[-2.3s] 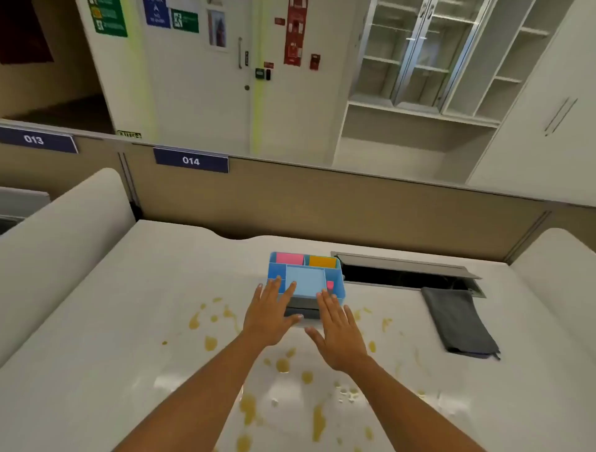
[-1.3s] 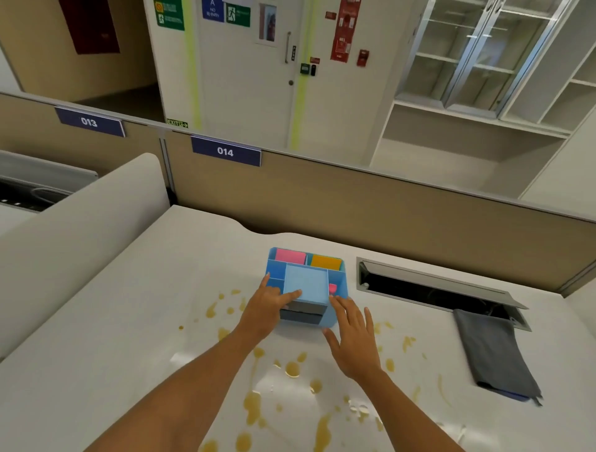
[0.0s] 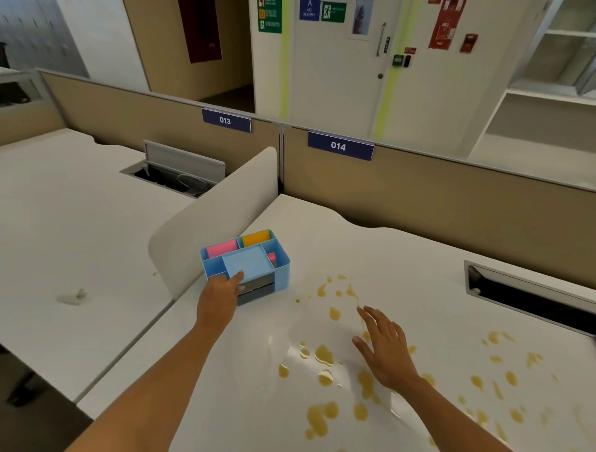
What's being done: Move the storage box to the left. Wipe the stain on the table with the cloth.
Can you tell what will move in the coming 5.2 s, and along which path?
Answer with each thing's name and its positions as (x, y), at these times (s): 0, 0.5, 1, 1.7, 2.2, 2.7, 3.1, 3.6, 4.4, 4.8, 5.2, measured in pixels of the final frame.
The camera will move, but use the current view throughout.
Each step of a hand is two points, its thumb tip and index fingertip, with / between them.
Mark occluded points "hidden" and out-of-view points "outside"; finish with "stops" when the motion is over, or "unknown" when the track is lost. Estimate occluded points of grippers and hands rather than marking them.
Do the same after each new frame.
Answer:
dark gray cloth: outside outside outside outside outside outside outside outside (566, 450) (592, 401) (509, 346)
left hand: (239, 291)/(237, 275) (336, 292)/(332, 272) (456, 337)/(457, 307) (527, 370)/(521, 334) (523, 388)/(517, 352) (525, 416)/(517, 378) (543, 417)/(531, 378) (496, 386)/(476, 351) (505, 388)/(486, 353) (488, 384)/(467, 348) (466, 376)/(449, 341)
right hand: (357, 335)/(361, 307) (393, 339)/(399, 312) (492, 376)/(503, 351) outside outside outside outside outside (510, 434)/(493, 402) (547, 379)/(532, 356) (470, 331)/(462, 312)

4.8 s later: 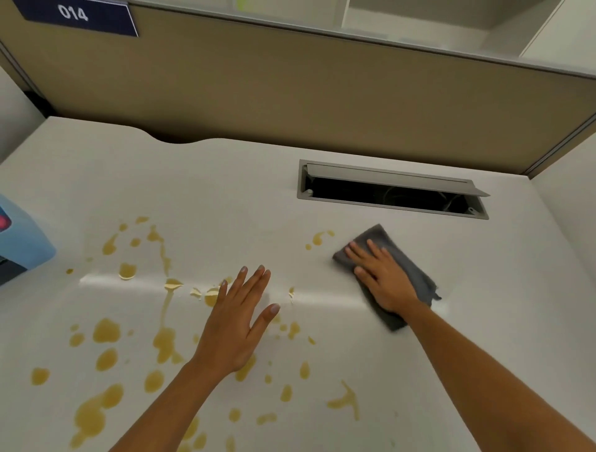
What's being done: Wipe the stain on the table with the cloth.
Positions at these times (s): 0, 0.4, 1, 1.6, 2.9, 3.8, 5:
dark gray cloth: (386, 277) (321, 246) (374, 300) (385, 427) (334, 417) (285, 368) (202, 404)
left hand: (275, 305)/(266, 268) (253, 304)/(246, 267) (233, 331)/(229, 289) (280, 354)/(279, 308) (251, 380)/(259, 330) (224, 373)/(231, 322) (161, 365)/(168, 316)
right hand: (357, 266)/(348, 247) (291, 240)/(286, 222) (351, 293)/(339, 272) (354, 421)/(336, 388) (303, 379)/(303, 344) (260, 348)/(255, 316) (204, 402)/(187, 373)

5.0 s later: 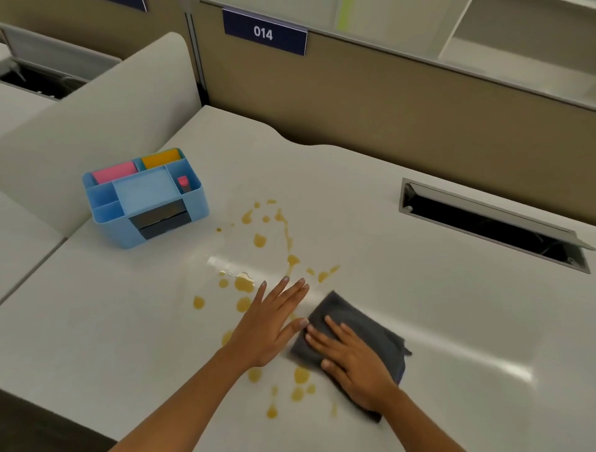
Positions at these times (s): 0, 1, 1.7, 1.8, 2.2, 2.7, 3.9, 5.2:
dark gray cloth: (352, 352) (325, 322) (322, 307) (328, 332) (347, 412) (310, 413) (244, 356) (224, 295)
left hand: (304, 317)/(306, 283) (168, 291)/(161, 263) (171, 289)/(161, 259) (171, 290)/(162, 260) (171, 289)/(163, 260) (170, 289)/(162, 260) (164, 290)/(157, 260) (150, 285)/(145, 257)
right hand: (321, 358)/(308, 332) (297, 325)/(285, 304) (295, 312)/(284, 291) (301, 336)/(291, 313) (316, 384)/(326, 353) (328, 423)/(302, 397) (215, 370)/(208, 334) (198, 289)/(198, 267)

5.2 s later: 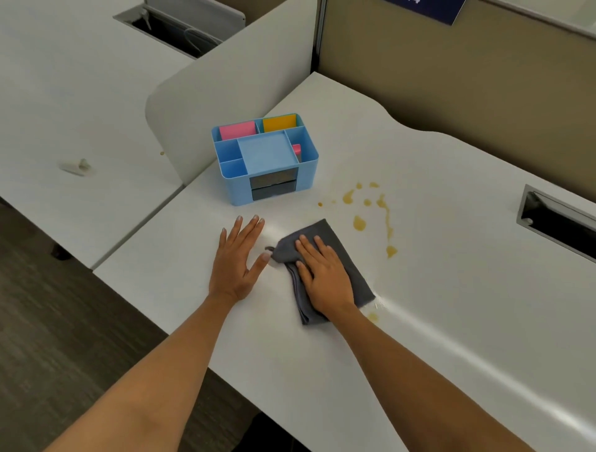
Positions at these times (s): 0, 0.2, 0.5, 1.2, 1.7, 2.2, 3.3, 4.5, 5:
dark gray cloth: (322, 271) (352, 323) (361, 369) (338, 318) (303, 320) (346, 276) (381, 349) (400, 251) (373, 232)
left hand: (265, 247)/(259, 219) (266, 247)/(259, 219) (267, 248)/(261, 219) (247, 249)/(245, 222) (226, 251)/(223, 226) (242, 253)/(238, 227) (286, 242)/(280, 218) stops
right hand: (300, 260)/(301, 239) (327, 314)/(324, 288) (330, 378)/(321, 340) (310, 320)/(300, 297) (275, 331)/(262, 308) (321, 266)/(322, 246) (359, 360)/(344, 339) (376, 241)/(375, 224) (350, 229)/(341, 215)

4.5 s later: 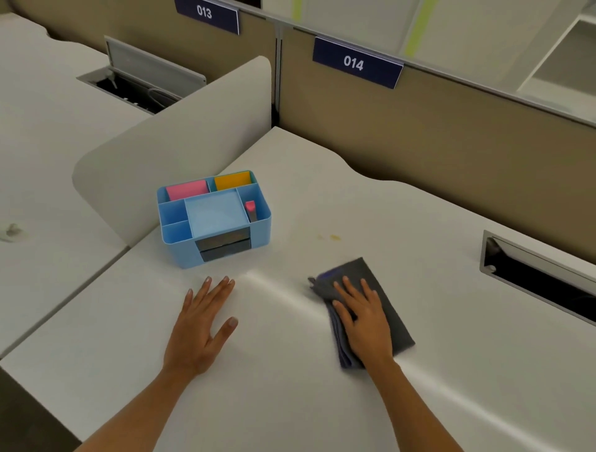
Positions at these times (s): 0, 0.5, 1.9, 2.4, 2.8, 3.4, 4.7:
dark gray cloth: (362, 311) (332, 291) (329, 340) (377, 293) (335, 298) (330, 232) (396, 373)
right hand: (337, 302)/(335, 282) (307, 289)/(298, 273) (300, 337)/(292, 314) (358, 274)/(366, 262) (310, 289)/(309, 270) (315, 217)/(321, 206) (376, 348)/(379, 326)

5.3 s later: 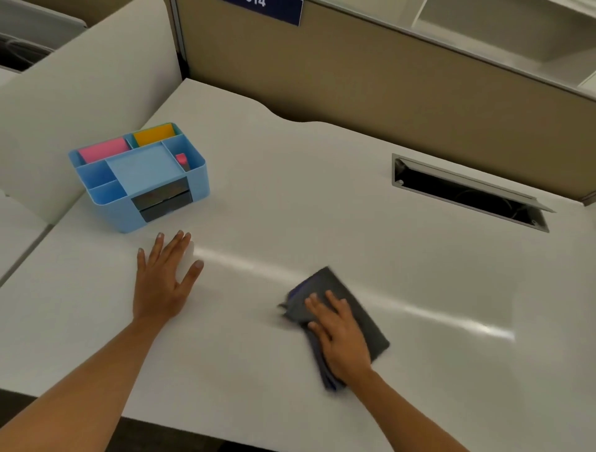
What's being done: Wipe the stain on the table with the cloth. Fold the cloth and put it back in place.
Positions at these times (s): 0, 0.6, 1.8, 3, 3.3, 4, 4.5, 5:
dark gray cloth: (335, 325) (354, 314) (384, 363) (386, 371) (414, 365) (528, 280) (521, 262) (518, 255)
left hand: (198, 260)/(186, 235) (196, 262)/(189, 236) (360, 328)/(353, 325) (368, 309)/(357, 307) (394, 306)/(386, 308) (504, 282)/(493, 283) (508, 262)/(497, 266) (513, 253)/(497, 241)
right hand: (312, 321)/(309, 299) (339, 299)/(337, 281) (387, 398)/(391, 370) (430, 355)/(436, 353) (465, 348)/(466, 348) (539, 247)/(539, 242) (503, 252)/(518, 241) (502, 246)/(514, 234)

